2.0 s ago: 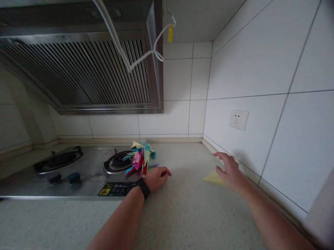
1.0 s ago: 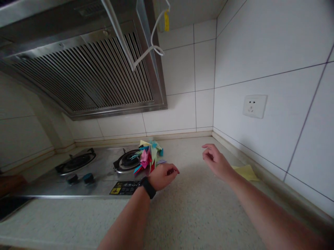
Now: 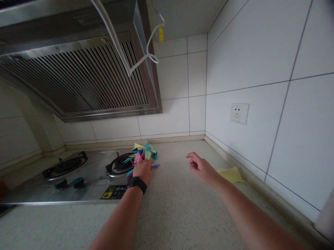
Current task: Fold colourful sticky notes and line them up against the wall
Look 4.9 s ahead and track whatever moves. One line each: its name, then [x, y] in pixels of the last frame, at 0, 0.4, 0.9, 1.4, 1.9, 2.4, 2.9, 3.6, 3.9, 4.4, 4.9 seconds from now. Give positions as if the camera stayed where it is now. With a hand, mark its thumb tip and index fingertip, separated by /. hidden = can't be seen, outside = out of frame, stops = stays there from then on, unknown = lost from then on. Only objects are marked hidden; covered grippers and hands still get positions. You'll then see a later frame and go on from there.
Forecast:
purple folded sticky note: [156, 166] [159, 165] [178, 173] [178, 170] [177, 173] [175, 173] [176, 174] [177, 176] [176, 172] stops
left hand: [151, 168]/[154, 163] [154, 165]/[156, 162] [173, 171]/[174, 170] [174, 171]/[174, 166] [176, 175]/[175, 176] [177, 174]/[177, 177] [175, 171]/[176, 177] [175, 173]/[174, 179] [172, 168]/[173, 177] [171, 168]/[173, 178] [171, 167]/[170, 172]
right hand: [191, 165]/[187, 159] [191, 166]/[186, 161] [184, 175]/[183, 175] [183, 171]/[183, 174] [181, 177]/[181, 176] [180, 177]/[182, 179] [179, 177]/[182, 182] [179, 178]/[183, 185] [180, 172]/[183, 179] stops

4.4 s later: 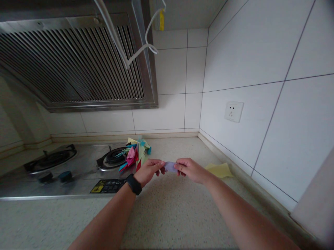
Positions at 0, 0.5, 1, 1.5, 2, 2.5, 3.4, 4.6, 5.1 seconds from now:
purple folded sticky note: [170, 167] [170, 165] [170, 165] [171, 168] [171, 168] [170, 171] [170, 160] stops
left hand: [165, 162]/[166, 172] [165, 161]/[163, 166] [164, 161]/[163, 166] [169, 169]/[168, 171] [169, 169]/[168, 170] [171, 172]/[170, 173] [169, 166]/[170, 163] [164, 161]/[165, 167] [164, 160]/[164, 166]
right hand: [175, 166]/[177, 174] [175, 165]/[177, 172] [175, 165]/[178, 173] [174, 168]/[176, 173] [174, 169]/[177, 174] [173, 170]/[175, 177] [178, 164]/[175, 156] [178, 168]/[174, 160] [178, 168]/[175, 165]

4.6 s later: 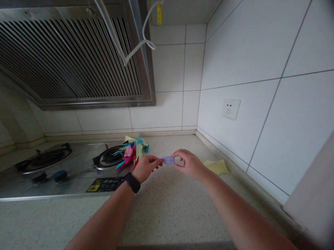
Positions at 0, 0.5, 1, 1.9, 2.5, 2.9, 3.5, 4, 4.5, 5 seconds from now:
purple folded sticky note: [169, 160] [167, 160] [169, 154] [190, 141] [192, 139] [193, 138] [197, 137] stops
left hand: [162, 159]/[163, 164] [162, 158]/[162, 163] [156, 152]/[162, 155] [168, 168]/[170, 168] [169, 167]/[171, 170] [169, 166]/[171, 169] [169, 165]/[170, 170] [169, 165]/[170, 169] [168, 166]/[170, 169] [165, 170]/[166, 173]
right hand: [175, 165]/[172, 158] [176, 166]/[173, 163] [178, 160]/[175, 158] [189, 145]/[193, 144] [184, 146]/[190, 142] [186, 145]/[191, 141] [185, 145]/[190, 140] [187, 146]/[193, 142] [174, 149]/[174, 142] [166, 161]/[160, 158]

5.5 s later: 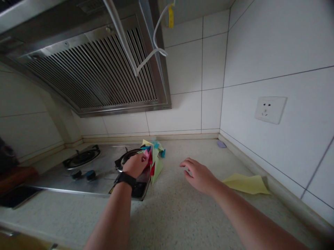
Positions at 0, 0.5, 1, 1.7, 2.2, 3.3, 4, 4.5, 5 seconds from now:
red folded sticky note: [153, 169] [153, 167] [151, 157] [182, 172] [181, 168] stops
right hand: [186, 172]/[180, 168] [185, 178]/[180, 175] [184, 181]/[178, 177] [184, 175]/[182, 171] [185, 169]/[183, 168] [185, 169]/[184, 172] [184, 170]/[185, 173] [184, 169]/[185, 171] [185, 169]/[183, 168]

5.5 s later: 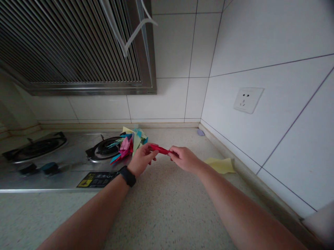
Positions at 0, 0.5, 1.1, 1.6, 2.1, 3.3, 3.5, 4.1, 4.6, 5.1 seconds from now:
red folded sticky note: [161, 150] [164, 155] [164, 158] [163, 158] [164, 158] [165, 163] stops
left hand: [159, 151]/[159, 148] [163, 156]/[163, 157] [164, 154]/[164, 160] [163, 155]/[161, 161] [165, 160]/[162, 163] [161, 166]/[163, 166] [164, 168]/[163, 166] [162, 163]/[163, 165] stops
right hand: [170, 155]/[170, 158] [166, 156]/[166, 157] [165, 158]/[167, 165] [164, 158]/[164, 162] [166, 157]/[166, 159] [170, 166]/[167, 166] [170, 166]/[167, 166] [171, 163]/[168, 165] stops

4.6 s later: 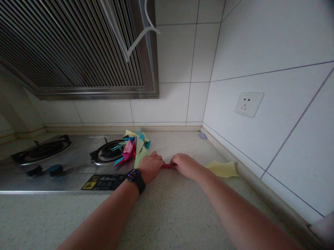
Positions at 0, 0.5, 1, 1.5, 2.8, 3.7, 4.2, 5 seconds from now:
red folded sticky note: [168, 166] [167, 166] [168, 166] [168, 163] [166, 166] [167, 163] [167, 161] [166, 159]
left hand: [164, 166]/[165, 168] [163, 166]/[163, 167] [161, 166]/[163, 168] [159, 163]/[163, 162] [166, 166]/[166, 168] [166, 163]/[166, 164] [166, 161]/[166, 163] [166, 159]/[167, 160]
right hand: [173, 166]/[170, 168] [174, 166]/[171, 167] [176, 166]/[174, 166] [179, 160]/[177, 162] [169, 168]/[168, 166] [168, 163]/[168, 163] [169, 161]/[169, 162] [169, 158]/[169, 159]

